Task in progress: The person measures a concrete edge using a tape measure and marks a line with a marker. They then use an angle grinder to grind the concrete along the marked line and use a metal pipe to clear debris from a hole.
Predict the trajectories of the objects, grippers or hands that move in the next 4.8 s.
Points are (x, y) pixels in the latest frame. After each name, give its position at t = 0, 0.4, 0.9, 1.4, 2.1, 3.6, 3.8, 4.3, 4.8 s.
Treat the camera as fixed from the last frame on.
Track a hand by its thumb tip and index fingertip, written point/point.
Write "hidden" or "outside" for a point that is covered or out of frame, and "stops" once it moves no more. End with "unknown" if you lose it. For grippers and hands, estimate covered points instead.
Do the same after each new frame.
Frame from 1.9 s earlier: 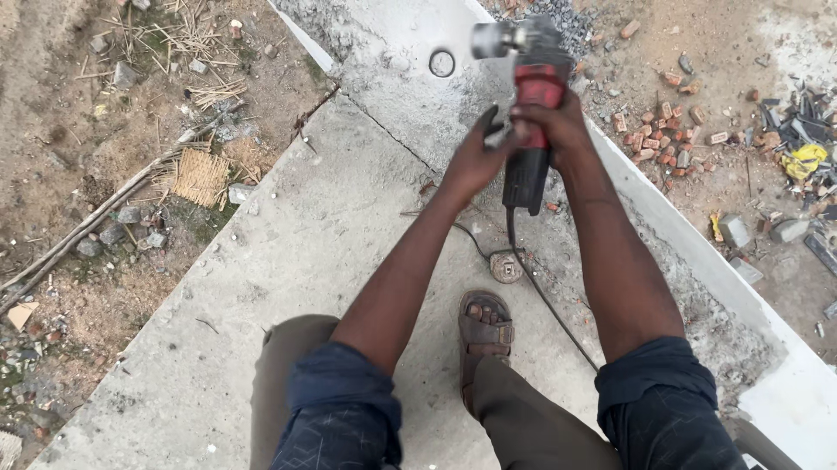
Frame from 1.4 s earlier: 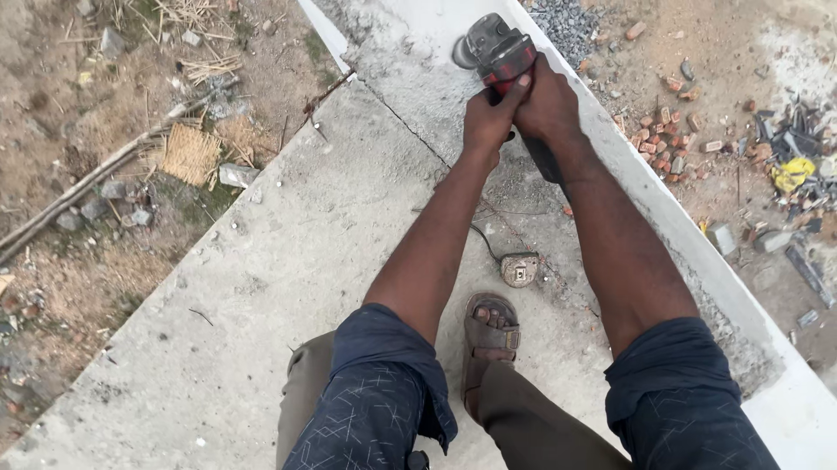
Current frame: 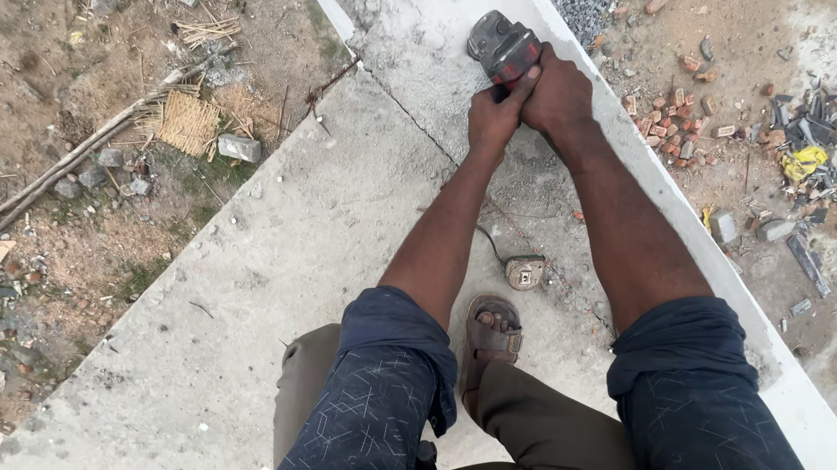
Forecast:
red and black angle grinder: (518, 72) (519, 76) (514, 78) (513, 78) (513, 75) (507, 64) (549, 57) (602, 130) (584, 108)
left hand: (538, 76)/(523, 102) (542, 81)/(518, 101) (532, 83)/(521, 100) (534, 89)/(517, 101) (533, 81)/(516, 98) (535, 78)/(510, 89) (577, 78)/(543, 82) (540, 222)/(592, 203) (529, 216)/(573, 192)
right hand: (516, 90)/(541, 60) (513, 95)/(537, 59) (509, 102)/(536, 66) (503, 100)/(531, 62) (510, 94)/(529, 63) (508, 99)/(530, 60) (537, 76)/(564, 42) (600, 139)/(592, 132) (582, 119)/(576, 111)

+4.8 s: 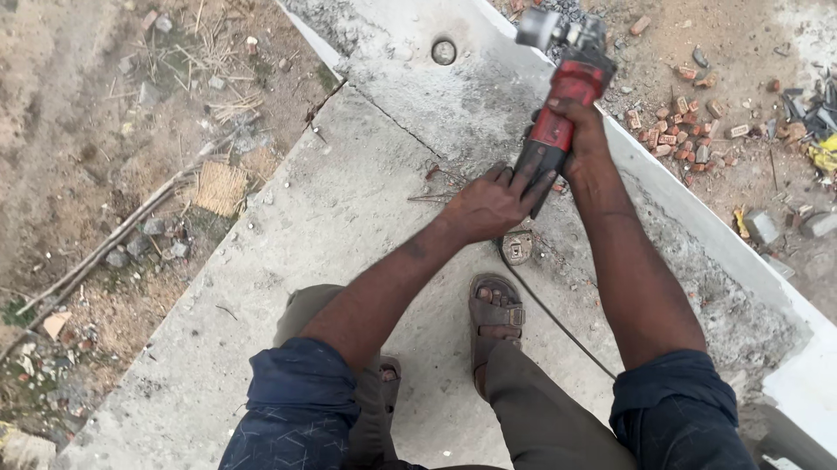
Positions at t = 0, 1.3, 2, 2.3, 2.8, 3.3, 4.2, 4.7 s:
red and black angle grinder: (568, 102) (579, 168) (626, 289) (621, 342) (610, 364) (604, 349) stops
left hand: (518, 202)/(553, 170) (562, 222)/(548, 169) (573, 380)/(589, 333) (557, 377)/(569, 352) (533, 278)/(532, 243) (529, 260)/(524, 229) outside outside
right hand: (554, 104)/(551, 100) (591, 160)/(573, 139) (604, 299)/(631, 292) (595, 351)/(623, 340) (570, 386)/(625, 400) outside outside outside

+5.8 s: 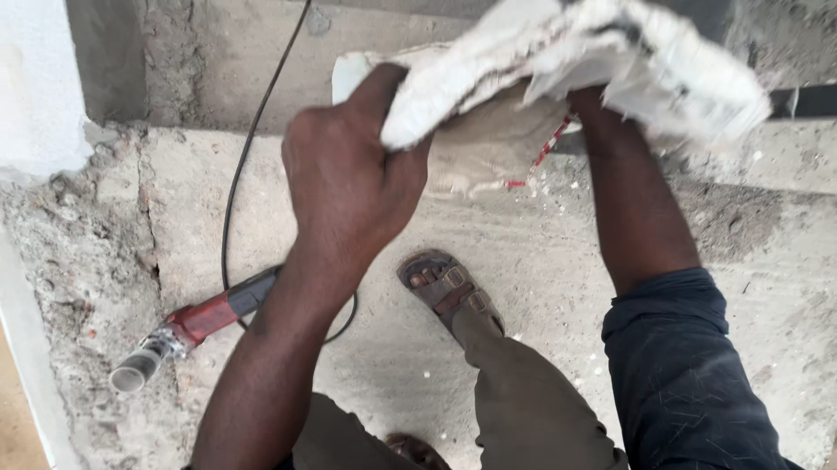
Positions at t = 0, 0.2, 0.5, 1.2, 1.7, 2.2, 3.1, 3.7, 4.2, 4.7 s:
white woven sack: (549, 85) (491, 88) (417, 88) (475, 131) (575, 319) (428, 405) outside hidden hidden hidden
rusty metal chisel rod: hidden hidden hidden hidden (593, 302) (512, 266) outside outside outside outside
left hand: (417, 109)/(408, 74) (371, 96)/(371, 58) (451, 227)/(469, 138) (494, 225)/(505, 148) (435, 175)/(394, 98) (285, 247)/(227, 225) outside outside outside outside
right hand: (490, 87)/(474, 55) (493, 93)/(485, 66) (454, 57)/(454, 32) (441, 105)/(451, 74) (558, 279)/(548, 245) (514, 273)/(516, 251) outside outside outside outside

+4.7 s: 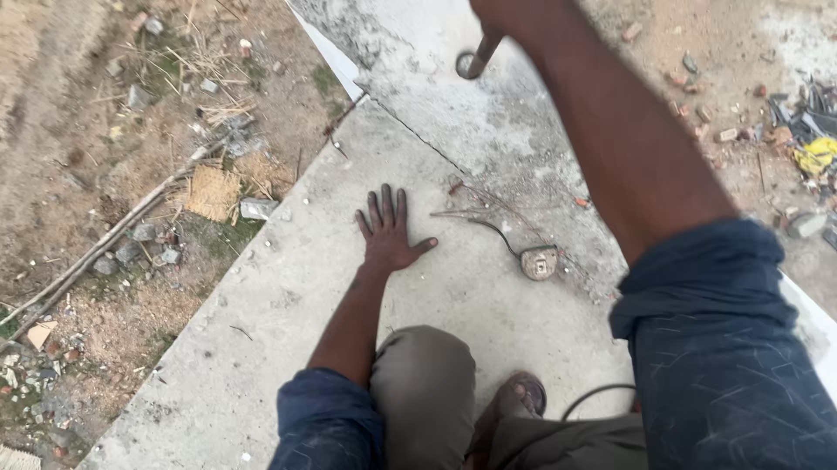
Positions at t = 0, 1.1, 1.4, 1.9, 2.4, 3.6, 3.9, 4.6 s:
rusty metal chisel rod: (492, 39) (700, 5) (556, 40) (549, 49) (613, 90) (516, 199) stops
small round concrete core: (467, 64) (467, 64) (467, 64) (467, 64) (467, 64) (465, 62) (507, 77) hidden
left hand: (437, 247)/(397, 193) (441, 249)/(396, 189) (442, 248)/(396, 188) (445, 254)/(401, 190) (445, 252)/(400, 188) (446, 234)/(402, 192) (444, 233)/(400, 190) (449, 218)/(407, 188)
right hand: (495, 32)/(476, 31) (687, 4)/outside (548, 29)/(564, 27) (534, 25)/(542, 27) (626, 64)/(624, 74) (475, 68)/(481, 59) (512, 71)/(515, 66) (542, 331)/(538, 285)

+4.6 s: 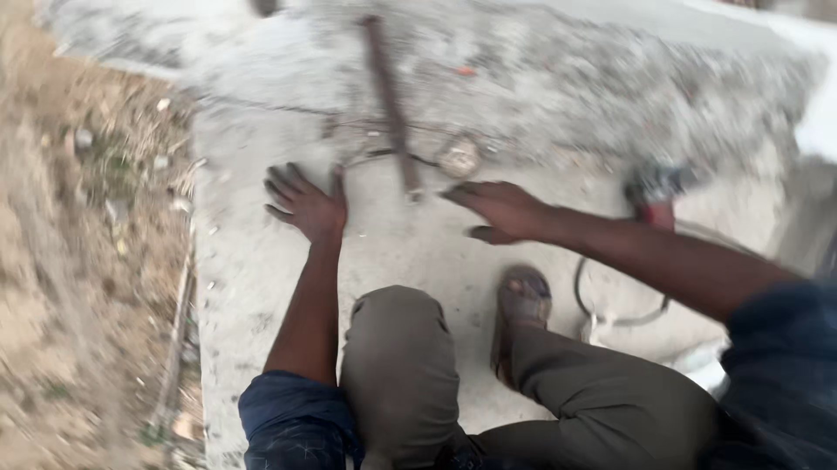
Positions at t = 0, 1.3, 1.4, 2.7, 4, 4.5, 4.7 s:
red and black angle grinder: (657, 213) (648, 254) (650, 248) outside outside outside outside
rusty metal chisel rod: (390, 104) (582, 254) (608, 265) (513, 240) stops
left hand: (340, 170)/(285, 163) (579, 281)/(586, 235) (614, 309)/(617, 240) (321, 71)/(282, 13) outside outside/(305, 9) outside/(304, 7)
right hand: (472, 234)/(445, 193) (625, 269)/(635, 236) (625, 259)/(637, 227) (277, 12)/outside (292, 4)/outside (296, 13)/outside (299, 14)/outside

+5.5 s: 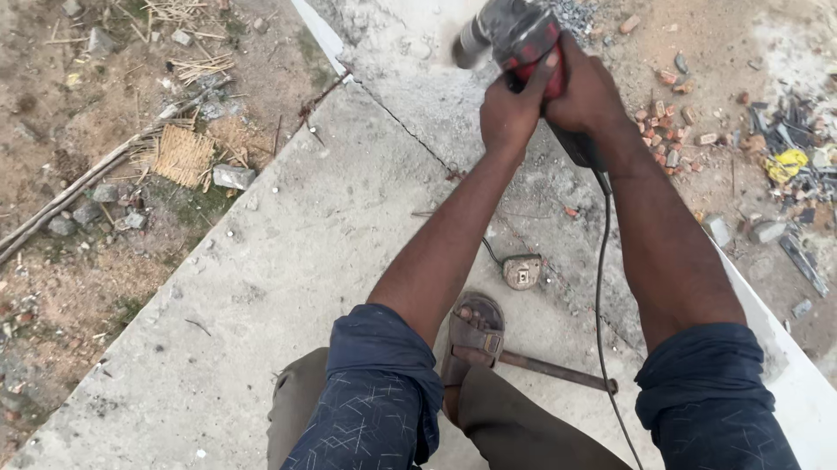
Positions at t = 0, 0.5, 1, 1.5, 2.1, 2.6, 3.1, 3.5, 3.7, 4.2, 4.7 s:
left hand: (554, 64)/(532, 82) (555, 67)/(547, 83) (551, 66)/(543, 84) (545, 70)/(535, 90) (542, 70)/(531, 90) (540, 73)/(529, 91) (538, 70)/(528, 86) (537, 70)/(527, 83) (548, 65)/(535, 75) (548, 69)/(541, 89) (541, 73)/(534, 93)
right hand: (537, 103)/(554, 33) (539, 109)/(557, 44) (536, 110)/(560, 47) (533, 113)/(552, 49) (524, 117)/(553, 47) (519, 114)/(546, 48) (522, 113)/(543, 45) (522, 114)/(546, 46) (526, 107)/(550, 37) (531, 110)/(554, 43) (528, 116)/(548, 51)

